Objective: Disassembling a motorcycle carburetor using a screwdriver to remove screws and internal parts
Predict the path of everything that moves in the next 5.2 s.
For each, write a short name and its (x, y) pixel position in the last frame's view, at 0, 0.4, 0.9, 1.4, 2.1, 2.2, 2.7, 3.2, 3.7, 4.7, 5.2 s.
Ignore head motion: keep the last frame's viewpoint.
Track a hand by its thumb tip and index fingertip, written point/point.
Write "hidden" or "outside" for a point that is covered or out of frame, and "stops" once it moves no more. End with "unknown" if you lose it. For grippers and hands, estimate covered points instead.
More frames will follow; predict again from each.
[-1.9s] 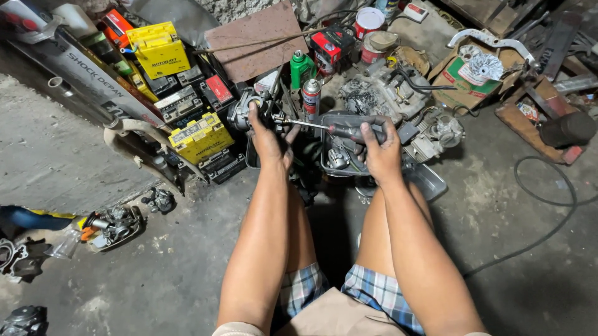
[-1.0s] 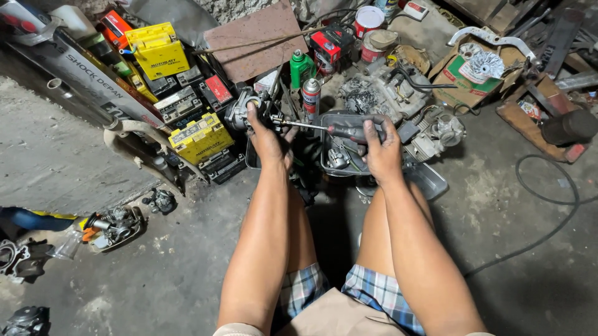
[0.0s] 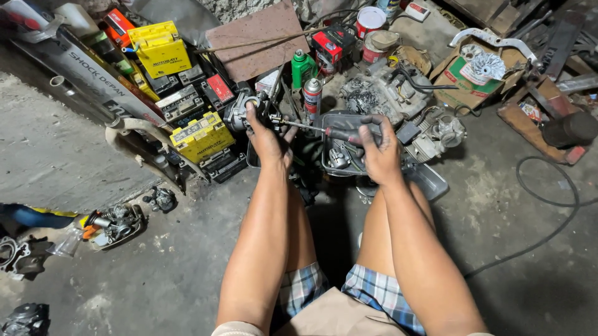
left hand: (248, 103)/(250, 126) (248, 101)/(253, 121) (249, 101)/(260, 113) (248, 101)/(261, 115) (249, 100)/(262, 113) (246, 101)/(260, 113) (249, 100)/(260, 115) (249, 101)/(257, 116) (246, 102)/(253, 116) (242, 104)/(248, 123) (243, 102)/(254, 118)
right hand: (362, 128)/(360, 122) (355, 131)/(361, 120) (352, 134)/(363, 119) (355, 135)/(365, 121) (363, 126)/(361, 125) (353, 135)/(365, 118) (362, 126)/(365, 123) (365, 124)/(365, 121) (349, 135)/(358, 120) (344, 139)/(352, 119) (353, 132)/(351, 126)

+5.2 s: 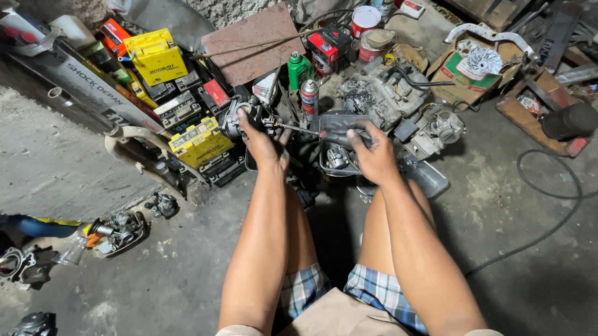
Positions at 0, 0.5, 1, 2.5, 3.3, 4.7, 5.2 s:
right hand: (349, 132)/(346, 127) (348, 134)/(355, 118) (345, 139)/(362, 112) (352, 130)/(364, 112) (360, 124)/(357, 124) (354, 129)/(359, 120) (350, 131)/(357, 120)

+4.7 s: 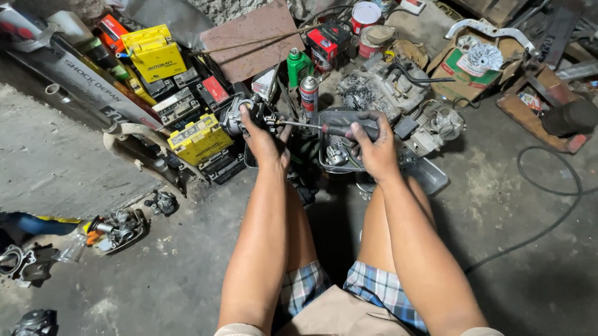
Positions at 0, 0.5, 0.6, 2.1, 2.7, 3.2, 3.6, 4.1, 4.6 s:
metal carburetor with black cap: (248, 114) (248, 114) (247, 114) (248, 112) (246, 114) (252, 116) (268, 113) (288, 110) (289, 113)
screwdriver with black and red handle: (328, 128) (328, 128) (328, 128) (330, 130) (328, 129) (339, 146) (341, 126) stops
left hand: (241, 103)/(250, 121) (240, 103)/(251, 118) (241, 103)/(251, 118) (244, 102)/(245, 127) (240, 105)/(246, 122) (235, 106)/(257, 110) (275, 100)/(269, 117) (305, 106)/(284, 120) (299, 102)/(286, 116)
right hand: (354, 125)/(359, 116) (350, 127)/(357, 116) (350, 127)/(361, 111) (358, 124)/(358, 119) (346, 133)/(355, 116) (339, 161)/(333, 145) (320, 132)/(324, 130) (324, 126)/(324, 138) (320, 132)/(324, 127)

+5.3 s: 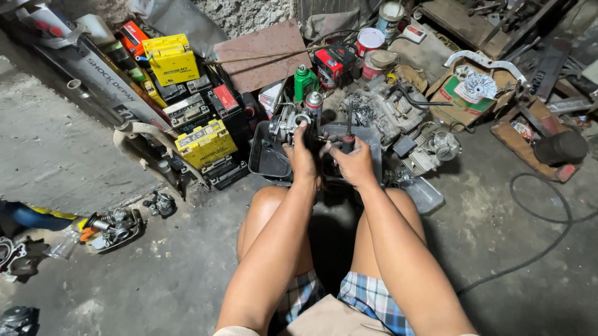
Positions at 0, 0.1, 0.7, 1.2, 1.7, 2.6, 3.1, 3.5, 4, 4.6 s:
screwdriver with black and red handle: (349, 136) (350, 136) (349, 145) (379, 126) (370, 129) (368, 130) (368, 124) (360, 120) (357, 123) (353, 136)
left hand: (304, 117)/(286, 137) (301, 117)/(289, 135) (282, 119)/(296, 121) (301, 117)/(314, 120) (300, 117)/(310, 121) (292, 114)/(309, 119) (285, 111)/(305, 116) (274, 112)/(301, 116) (307, 121)/(307, 123) (306, 117)/(309, 121)
right hand: (328, 145)/(332, 138) (329, 144)/(333, 137) (331, 139)/(336, 139) (363, 137)/(367, 137) (358, 142)/(363, 142) (356, 141)/(363, 141) (356, 137)/(363, 134) (355, 132)/(359, 122) (356, 138)/(357, 132) (348, 137)/(356, 123)

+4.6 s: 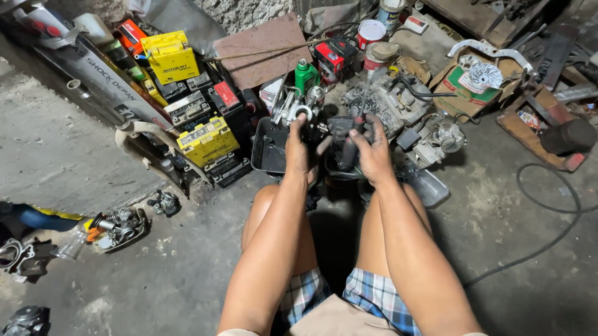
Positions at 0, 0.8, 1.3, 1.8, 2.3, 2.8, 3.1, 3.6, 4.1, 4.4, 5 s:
metal carburetor with black cap: (298, 115) (299, 117) (293, 116) (297, 113) (303, 115) (306, 115) (307, 115) (307, 114) (307, 115) (320, 118) (343, 131)
screwdriver with black and red handle: (356, 131) (357, 133) (344, 131) (354, 131) (354, 135) (357, 134) (358, 134) (354, 136) (358, 127) (367, 129) (371, 129)
left hand: (308, 112)/(312, 116) (315, 115)/(298, 132) (309, 113)/(289, 129) (317, 107)/(293, 121) (319, 112)/(296, 125) (327, 111)/(297, 120) (327, 119)/(296, 126) (327, 122)/(297, 125) (333, 130)/(286, 112) (337, 142)/(301, 109) (358, 154)/(326, 105)
right hand: (351, 132)/(359, 117) (374, 122)/(368, 129) (370, 123)/(374, 128) (388, 116)/(384, 118) (376, 122)/(375, 124) (374, 124)/(379, 122) (374, 122)/(378, 123) (360, 131)/(363, 130) (357, 134)/(362, 119) (355, 124)/(357, 126) (350, 129)/(357, 121)

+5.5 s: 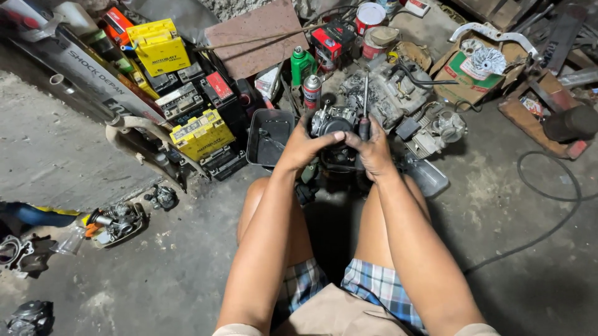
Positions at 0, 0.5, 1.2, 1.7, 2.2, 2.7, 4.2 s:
metal carburetor with black cap: (334, 127) (295, 112) (274, 104) stops
screwdriver with black and red handle: (364, 120) (359, 112) (344, 118) (346, 121) (349, 123) stops
left hand: (342, 136)/(319, 110) (312, 107)/(277, 115) (296, 105)/(248, 113) (296, 105)/(245, 110) (302, 107)/(245, 101) (299, 106)/(243, 102) (298, 109)/(248, 104)
right hand: (345, 132)/(357, 118) (355, 127)/(360, 105) (354, 127)/(361, 117) (357, 129)/(364, 120) (361, 132)/(366, 123) (363, 129)/(367, 123) (368, 129)/(371, 125)

